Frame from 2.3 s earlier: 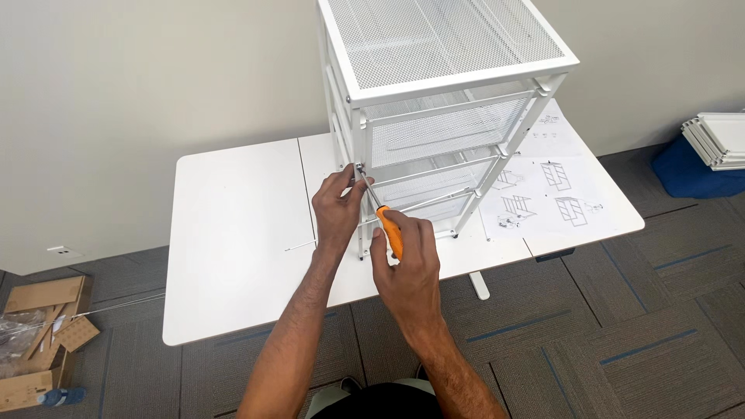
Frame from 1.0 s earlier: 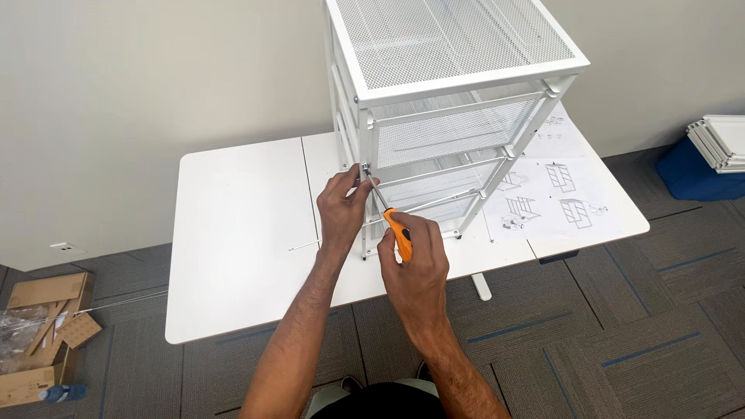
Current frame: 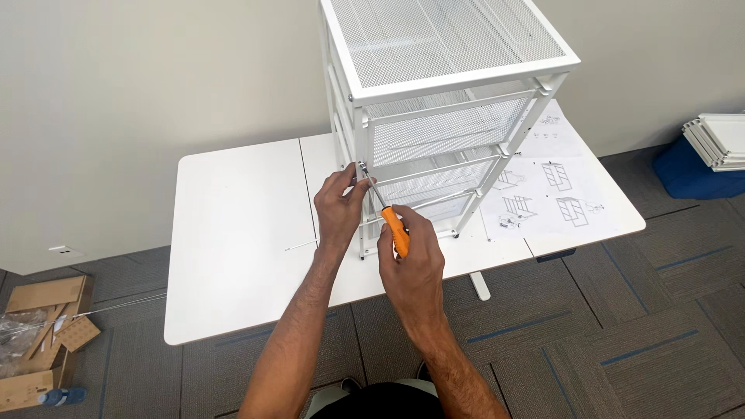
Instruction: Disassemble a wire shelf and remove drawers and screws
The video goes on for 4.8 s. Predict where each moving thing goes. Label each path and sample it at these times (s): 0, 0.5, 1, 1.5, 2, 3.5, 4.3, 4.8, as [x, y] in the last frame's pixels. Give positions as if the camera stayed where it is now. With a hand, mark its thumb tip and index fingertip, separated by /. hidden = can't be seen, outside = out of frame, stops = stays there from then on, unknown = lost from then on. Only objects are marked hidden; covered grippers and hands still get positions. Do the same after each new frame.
orange-handled screwdriver: [393, 226] [394, 228] [397, 231] [460, 263] [524, 259] [507, 236] [496, 238] [502, 232]
thin white cross brace: [400, 207] [400, 209] [400, 210] [389, 217] [398, 214] [392, 215] [416, 225] [407, 250]
small metal screw: [362, 165] [364, 173] [366, 176] [432, 217] [500, 231] [481, 218] [472, 215] [479, 213]
left hand: [372, 180]/[358, 165] [372, 180]/[359, 164] [372, 181]/[358, 164] [373, 184]/[356, 168] [365, 183]/[351, 168] [348, 195]/[344, 190] [365, 221]/[364, 221] [395, 225]/[394, 222]
right hand: [389, 227]/[396, 207] [389, 230]/[395, 211] [393, 232]/[398, 213] [455, 265]/[459, 253] [522, 264]/[522, 257] [508, 240]/[512, 234] [497, 250]/[502, 236] [475, 258]/[476, 243]

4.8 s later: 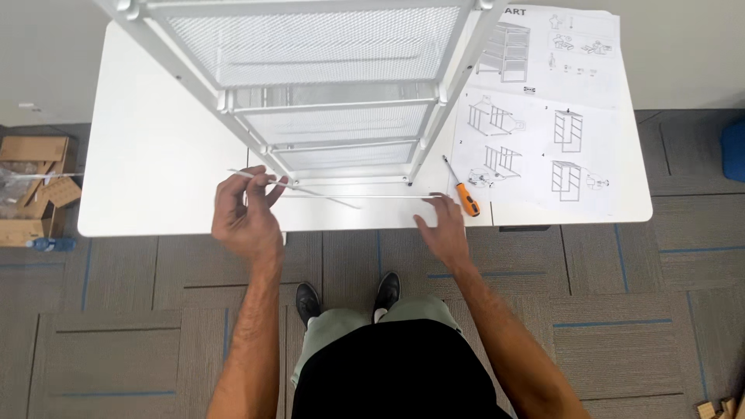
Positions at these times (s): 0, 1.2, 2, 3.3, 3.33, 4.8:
thin white cross brace: [321, 196] [561, 223] [538, 146] [551, 130] stops
left hand: [258, 175]/[260, 171] [515, 250]/[516, 245] [498, 185]/[506, 173] [246, 116]/[203, 73] [250, 115]/[205, 72] [152, 124]/[194, 114]
right hand: [419, 215]/[425, 198] [576, 259]/[574, 258] [563, 191]/[562, 178] [451, 82]/[479, 46] [448, 84]/[477, 46] [538, 111]/[506, 86]

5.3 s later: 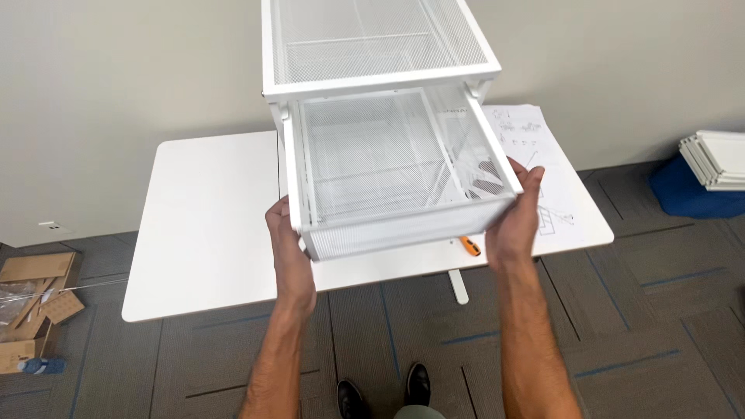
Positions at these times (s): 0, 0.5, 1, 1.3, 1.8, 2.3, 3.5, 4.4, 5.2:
white mesh drawer: [393, 169] [411, 212] [393, 357] [334, 381] [223, 301] [213, 232] [209, 270] stops
white mesh drawer: [370, 167] [370, 167] [370, 167] [370, 167] [370, 167] [370, 167] [365, 145] [365, 165] [387, 235]
left hand: [288, 207]/[295, 191] [302, 292]/[309, 250] outside/[291, 410] outside [129, 366]/[152, 346] [144, 300]/[160, 299] [329, 218]/[316, 205] [293, 226]/[304, 222] [317, 303]/[306, 279]
right hand: [536, 173]/[501, 156] [592, 235]/[503, 203] outside/[482, 356] outside/[412, 383] [276, 331]/[287, 300] [248, 256]/[265, 237] [433, 209]/[441, 182] [462, 193]/[450, 193] [492, 262]/[469, 239]

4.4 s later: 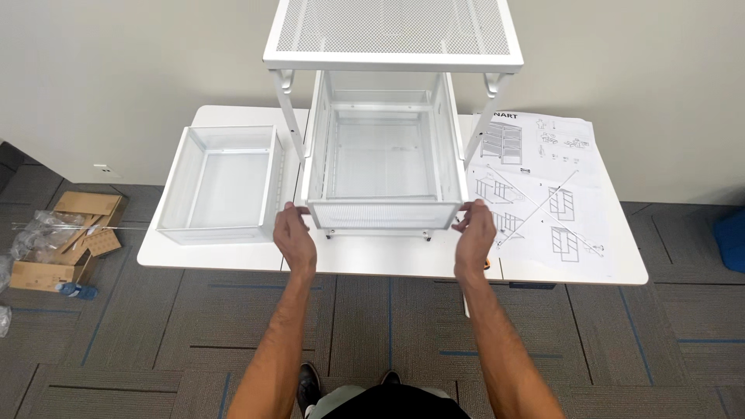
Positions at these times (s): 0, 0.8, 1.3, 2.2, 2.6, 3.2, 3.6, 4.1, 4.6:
white mesh drawer: [382, 157] [385, 231] [314, 325] [225, 169] [230, 166] [213, 169] stops
white mesh drawer: [379, 153] [379, 153] [379, 153] [379, 153] [379, 153] [379, 153] [379, 153] [384, 157] [383, 188]
left hand: [294, 206]/[307, 204] [290, 285]/[293, 260] [229, 398]/[238, 344] [124, 187]/[128, 179] [140, 182]/[134, 174] [170, 198]/[178, 192] [335, 236]/[339, 231] [357, 224]/[336, 220] [339, 270]/[323, 253]
right hand: [473, 202]/[462, 200] [481, 280]/[468, 252] [392, 361]/[393, 321] [250, 201]/[263, 195] [231, 187]/[257, 185] [309, 230]/[316, 223] [403, 228]/[417, 229] [420, 223]/[433, 221] [463, 232]/[443, 238]

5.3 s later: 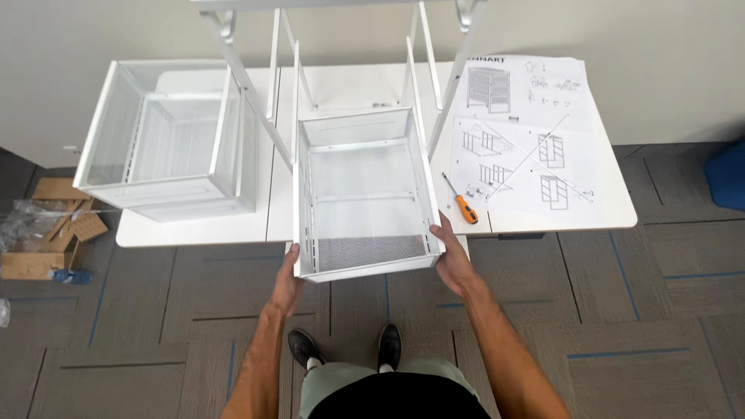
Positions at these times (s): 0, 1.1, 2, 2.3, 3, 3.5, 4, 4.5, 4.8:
white mesh drawer: [364, 194] [492, 269] [555, 128] [558, 125] [548, 133] stops
white metal shelf frame with mesh top: [349, 58] [349, 58] [349, 58] [349, 58] [349, 58] [366, 56] [373, 69] [367, 84] [368, 82]
left hand: [299, 237]/[308, 231] [426, 337]/[416, 287] [509, 180]/[497, 150] [520, 169]/[490, 152] [301, 209]/[294, 203] [308, 185]/[310, 179] [309, 205]/[312, 204] [308, 213]/[311, 214] [311, 214]/[311, 209]
right hand: [430, 220]/[431, 208] [570, 331]/[548, 302] [607, 177]/[609, 174] [624, 167]/[622, 167] [454, 178]/[457, 160] [422, 179]/[420, 177] [423, 208]/[428, 199] [422, 216]/[425, 205] [423, 217]/[424, 209]

